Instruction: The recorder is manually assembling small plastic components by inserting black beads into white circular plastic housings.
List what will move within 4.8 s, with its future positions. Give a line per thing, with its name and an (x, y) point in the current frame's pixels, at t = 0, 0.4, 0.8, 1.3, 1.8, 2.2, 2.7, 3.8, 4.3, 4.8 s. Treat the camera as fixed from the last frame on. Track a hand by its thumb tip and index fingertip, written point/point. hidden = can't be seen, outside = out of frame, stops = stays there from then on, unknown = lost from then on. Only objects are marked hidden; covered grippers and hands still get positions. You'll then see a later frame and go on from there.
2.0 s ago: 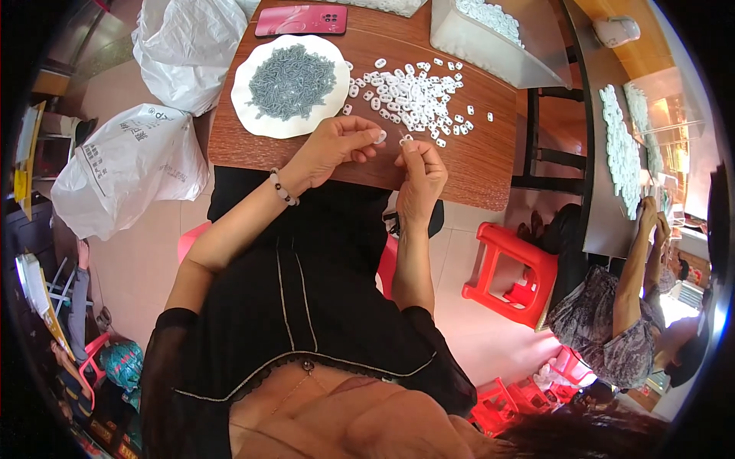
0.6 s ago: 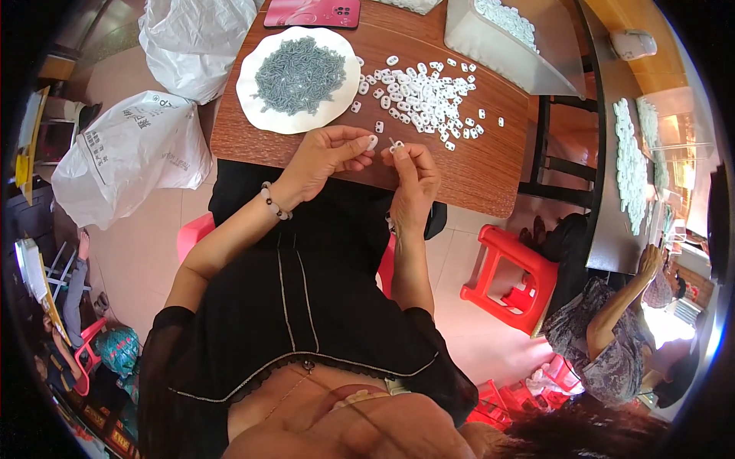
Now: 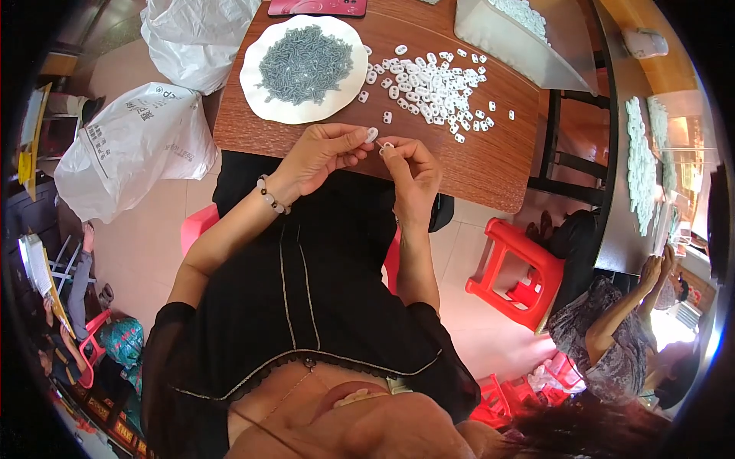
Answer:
white oval plastic housing half: (371, 134) (373, 137) (376, 140) (375, 143) (375, 149) (373, 149) (375, 156) (374, 163) stops
white oval housing half with grey pins: (387, 148) (386, 149) (383, 149) (376, 150) (375, 158) (375, 157) (375, 163) (374, 170) stops
right hand: (389, 150)/(388, 157) (389, 151)/(388, 158) (385, 150)/(385, 158) (379, 154)/(385, 141) (374, 164)/(376, 138) (372, 165)/(372, 137) (371, 169)/(366, 139) (370, 176)/(363, 146) stops

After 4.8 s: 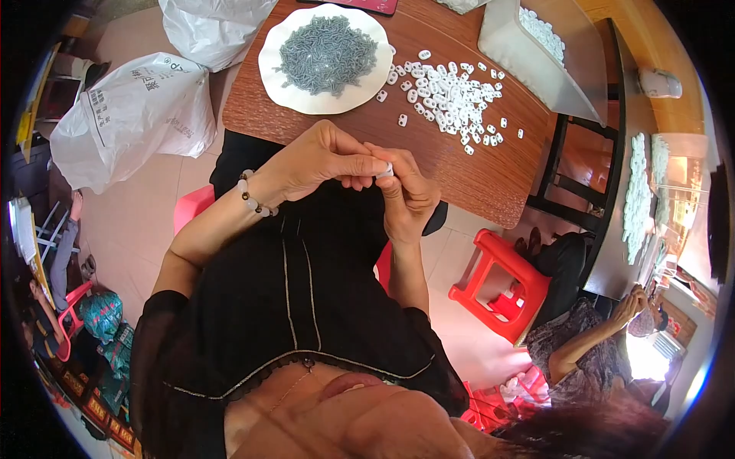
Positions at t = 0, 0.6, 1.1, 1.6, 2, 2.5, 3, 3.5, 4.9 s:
white oval plastic housing half: (387, 168) (394, 151) (391, 149) (395, 151) (393, 154) (414, 145) (460, 145) stops
white oval housing half with grey pins: (385, 173) (393, 156) (391, 153) (394, 155) (392, 158) (414, 149) (459, 147) stops
left hand: (381, 165)/(378, 176) (385, 148)/(384, 164) (384, 141)/(382, 159) (387, 144)/(386, 161) (386, 150)/(385, 166) (406, 140)/(408, 154) (454, 138)/(452, 152) (451, 137)/(451, 149) (450, 134)/(445, 150)
right hand: (378, 177)/(376, 151) (392, 159)/(385, 136) (399, 157)/(386, 127) (407, 154)/(385, 132) (406, 156)/(382, 138) (430, 155)/(406, 124) (470, 154)/(454, 127) (472, 150)/(451, 128) (460, 144)/(461, 126)

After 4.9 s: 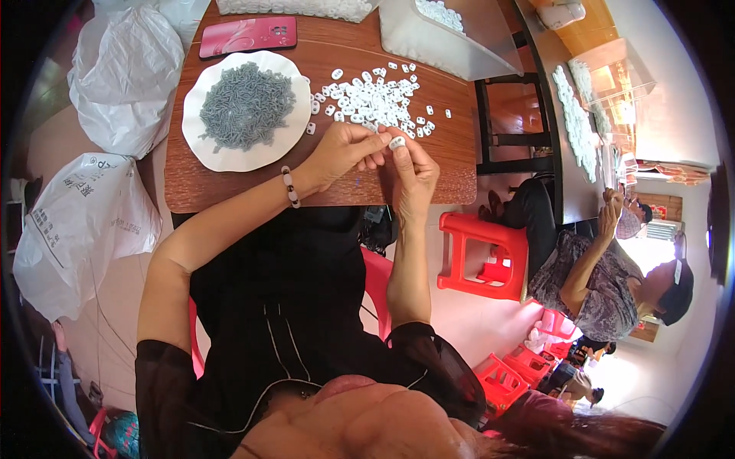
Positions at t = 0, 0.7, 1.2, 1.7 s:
white oval plastic housing half: (397, 142) (476, 30) hidden hidden
white oval housing half with grey pins: (397, 145) (477, 31) hidden hidden
left hand: (386, 139)/(386, 156) (369, 113)/(366, 134) (380, 135)/(369, 154) (365, 113)/(368, 117)
right hand: (399, 145)/(393, 128) (495, 20)/(491, 23) (399, 125)/(400, 121) (380, 142)/(385, 133)

